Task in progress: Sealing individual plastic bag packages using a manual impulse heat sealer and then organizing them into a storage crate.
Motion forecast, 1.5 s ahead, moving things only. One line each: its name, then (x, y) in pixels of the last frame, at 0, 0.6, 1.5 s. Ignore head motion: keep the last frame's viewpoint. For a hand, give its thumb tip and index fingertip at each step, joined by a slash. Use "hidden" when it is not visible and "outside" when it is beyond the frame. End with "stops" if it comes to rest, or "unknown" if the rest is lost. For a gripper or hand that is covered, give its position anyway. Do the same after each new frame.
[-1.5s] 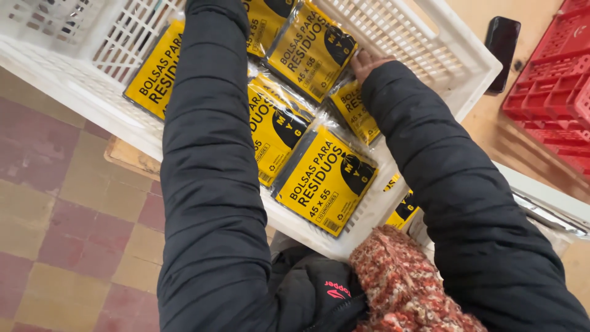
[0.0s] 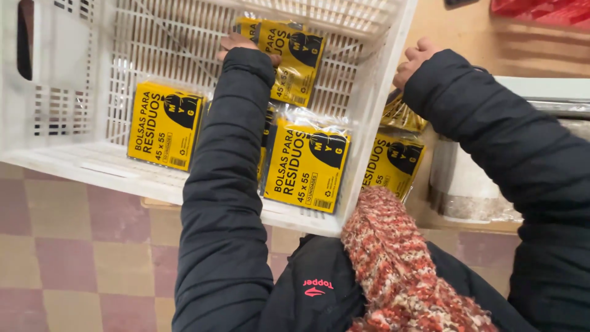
small stack of yellow trash bag packages: (289, 61) (281, 64) (308, 72)
left hand: (278, 62)/(232, 36) (271, 60)/(253, 57) (297, 66)/(285, 55)
right hand: (409, 84)/(412, 84) (407, 100)/(417, 79) (393, 130)/(405, 113)

